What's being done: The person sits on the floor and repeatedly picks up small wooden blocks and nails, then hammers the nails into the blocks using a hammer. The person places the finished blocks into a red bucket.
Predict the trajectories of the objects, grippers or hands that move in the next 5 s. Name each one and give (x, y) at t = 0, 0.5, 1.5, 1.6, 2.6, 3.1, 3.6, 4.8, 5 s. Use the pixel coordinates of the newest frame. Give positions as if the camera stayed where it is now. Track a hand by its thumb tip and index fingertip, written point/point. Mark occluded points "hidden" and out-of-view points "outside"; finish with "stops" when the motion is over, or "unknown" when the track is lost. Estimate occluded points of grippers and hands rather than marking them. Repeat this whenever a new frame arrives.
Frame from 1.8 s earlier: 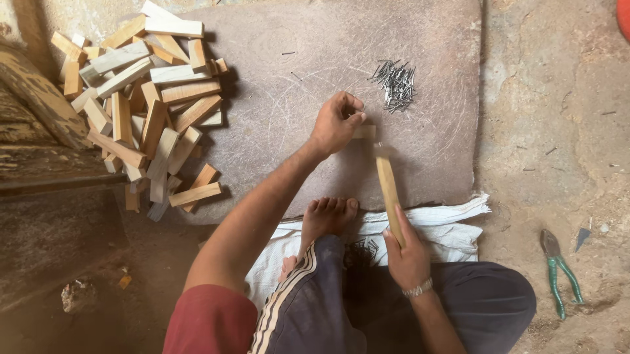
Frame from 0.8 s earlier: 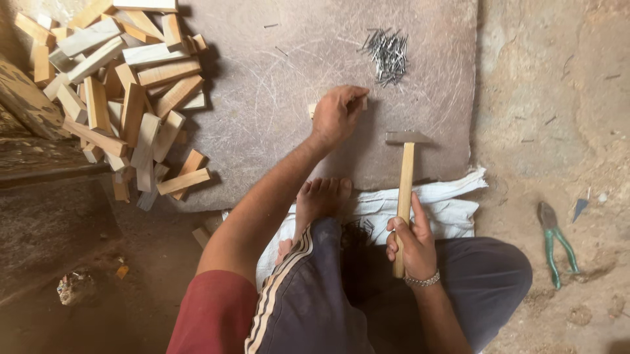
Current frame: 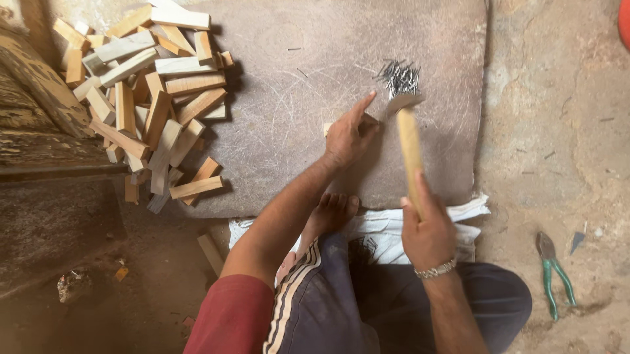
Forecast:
wooden-handled hammer: (411, 155) (402, 172) (400, 193) (408, 183) (410, 189) stops
pale wooden block: (351, 128) (348, 128) outside outside hidden hidden hidden hidden hidden
orange-brown wooden block: (201, 106) (201, 106) (201, 106) (201, 106) (283, 118) (342, 130) (346, 130) (340, 131) (340, 137)
left hand: (373, 129)/(369, 93) (361, 129)/(365, 98) (520, 132)/(532, 119) (445, 149)/(446, 134) (281, 121)/(283, 119) (342, 121)/(341, 122) (389, 105)/(380, 102) (331, 137)/(325, 127) (329, 143)/(323, 140)
right hand: (404, 205)/(421, 179) (395, 216)/(412, 191) (394, 224)/(404, 203) (399, 220)/(408, 200) (402, 220)/(415, 195) stops

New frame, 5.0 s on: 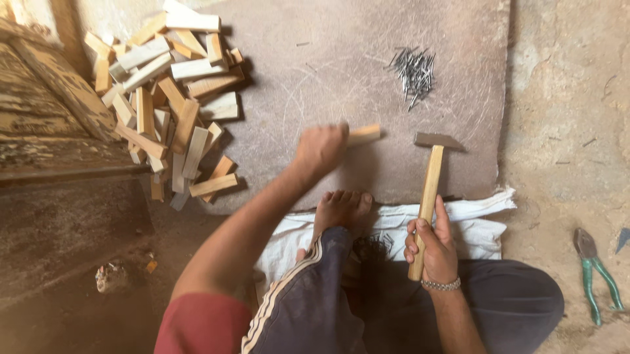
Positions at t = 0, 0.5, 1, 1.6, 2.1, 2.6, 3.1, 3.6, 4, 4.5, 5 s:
wooden-handled hammer: (430, 190) (429, 192) (430, 193) (433, 193) (432, 193) (422, 165) (447, 147) (420, 189) (433, 214) (462, 203) (451, 202)
orange-brown wooden block: (353, 136) (356, 149) (355, 130) (356, 129) (356, 130) (357, 133) (359, 133) (345, 151) (336, 164) (374, 133) (355, 135)
left hand: (341, 143)/(336, 140) (344, 155)/(339, 150) (352, 150)/(354, 144) (378, 120)/(379, 119) (379, 121)/(381, 118) (379, 130)/(372, 97) (371, 131)/(363, 94) (372, 137)/(370, 113) (334, 151)/(316, 145) (382, 145)/(382, 131) (415, 117)/(409, 125)
right hand: (421, 222)/(436, 195) (420, 222)/(436, 195) (421, 224)/(437, 198) (423, 226)/(439, 199) (423, 223)/(440, 197) (412, 212)/(430, 186) (423, 206)/(442, 182) (417, 230)/(430, 210) (416, 247)/(433, 226) (439, 235)/(466, 213) (432, 232)/(458, 209)

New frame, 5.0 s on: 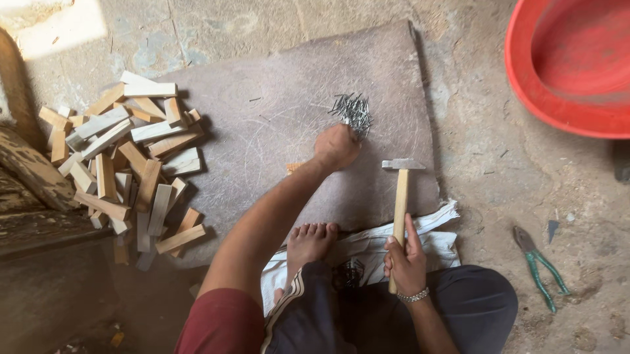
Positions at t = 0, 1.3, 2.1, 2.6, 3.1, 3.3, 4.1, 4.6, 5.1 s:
wooden-handled hammer: (401, 209) (381, 217) (376, 210) (357, 174) (354, 177) (375, 205) (383, 221) (385, 223) (386, 227)
red plastic bucket: (573, 64) (573, 64) (573, 64) (573, 64) (573, 64) (573, 64) (573, 64) outside outside
orange-brown wooden block: (307, 165) (316, 155) (310, 157) (311, 158) (311, 157) (314, 154) (506, 164) (563, 77) (563, 77)
left hand: (356, 141)/(353, 149) (329, 146)/(330, 142) (331, 148)/(331, 143) (332, 151)/(317, 123) (320, 153)/(310, 122) (322, 153)/(313, 128) (529, 155)/(490, 175) (499, 99)/(475, 104) (530, 63)/(520, 81)
right hand: (390, 240)/(408, 215) (377, 251)/(389, 222) (373, 244)/(384, 215) (362, 213)/(369, 183) (362, 218)/(366, 190) (374, 244)/(384, 215) (377, 239)/(389, 213) (378, 238)/(389, 213) (380, 243)/(391, 217)

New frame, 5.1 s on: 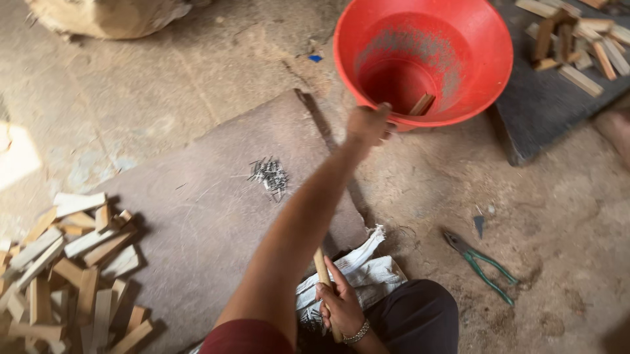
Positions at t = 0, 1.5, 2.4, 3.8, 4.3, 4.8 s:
wooden-handled hammer: (323, 273) (322, 254) (326, 257) (324, 254) (312, 251) (290, 241)
red plastic bucket: (423, 59) (316, 128) stops
two-tone tan wooden block: (102, 218) (251, 233) (260, 234) (259, 232) (254, 233) (253, 233)
left hand: (383, 109)/(385, 123) (226, 246)/(234, 240) (275, 197)/(272, 196) (270, 222)/(274, 218) (272, 222)/(269, 212) (271, 224)/(251, 200)
right hand: (319, 291)/(327, 262) (324, 285)/(332, 255) (328, 286)/(336, 257) (328, 284)/(332, 254) (317, 283)/(320, 251) (302, 279)/(301, 251)

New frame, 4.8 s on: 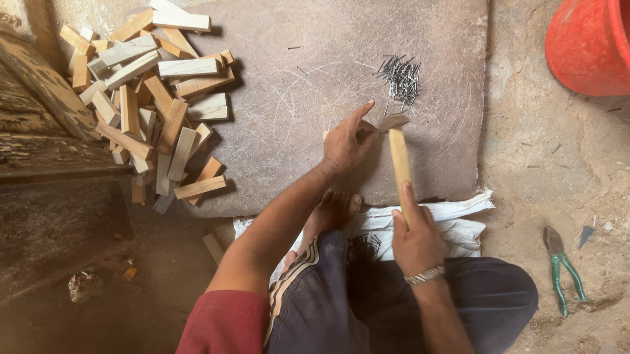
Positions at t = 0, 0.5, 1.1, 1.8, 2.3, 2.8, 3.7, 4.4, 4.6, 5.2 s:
wooden-handled hammer: (402, 167) (395, 169) (430, 196) (429, 198) (422, 197) (406, 201) (414, 204) (409, 181) (410, 177) (397, 173)
two-tone tan wooden block: (350, 136) (351, 136) (348, 149) (347, 133) stops
left hand: (374, 136)/(369, 99) (361, 138)/(365, 102) (336, 126)/(323, 122) (387, 125)/(374, 125) (379, 117)/(375, 120) (365, 136)/(369, 131) (369, 128)/(376, 122) (378, 130)/(375, 100) (379, 132)/(371, 96) (374, 134)/(365, 97)
right hand: (396, 211)/(411, 184) (390, 211)/(404, 189) (411, 231)/(434, 207) (410, 229)/(433, 207) (405, 232)/(427, 209) (395, 235)/(413, 209) (419, 238)/(402, 221) (398, 233)/(410, 212) (399, 219)/(423, 194) (396, 212)/(419, 187)

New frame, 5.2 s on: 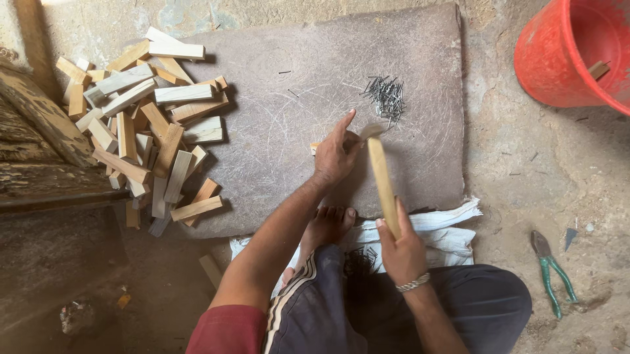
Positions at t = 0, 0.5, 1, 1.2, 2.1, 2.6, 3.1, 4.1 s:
wooden-handled hammer: (383, 182) (384, 185) (426, 208) (414, 196) (400, 208) (402, 207) (405, 205) (410, 206)
two-tone tan wooden block: (337, 147) (340, 145) (351, 151) (356, 127) hidden hidden hidden hidden
whitish wooden block: (183, 93) (183, 93) (183, 93) (183, 93) (148, 94) (285, 108) (322, 148) (327, 146)
left hand: (360, 145)/(351, 110) (351, 147)/(351, 111) (346, 159)/(345, 151) (357, 144)/(354, 137) (195, 110)/(197, 86) (263, 105)/(255, 86) (310, 157)/(304, 139) (375, 142)/(370, 138)
right hand: (384, 219)/(404, 195) (385, 223)/(391, 221) (369, 186)/(369, 196) (381, 205)/(380, 219) (379, 232)/(378, 247) (380, 232)/(378, 240) (383, 231)/(383, 244) (385, 235)/(385, 242)

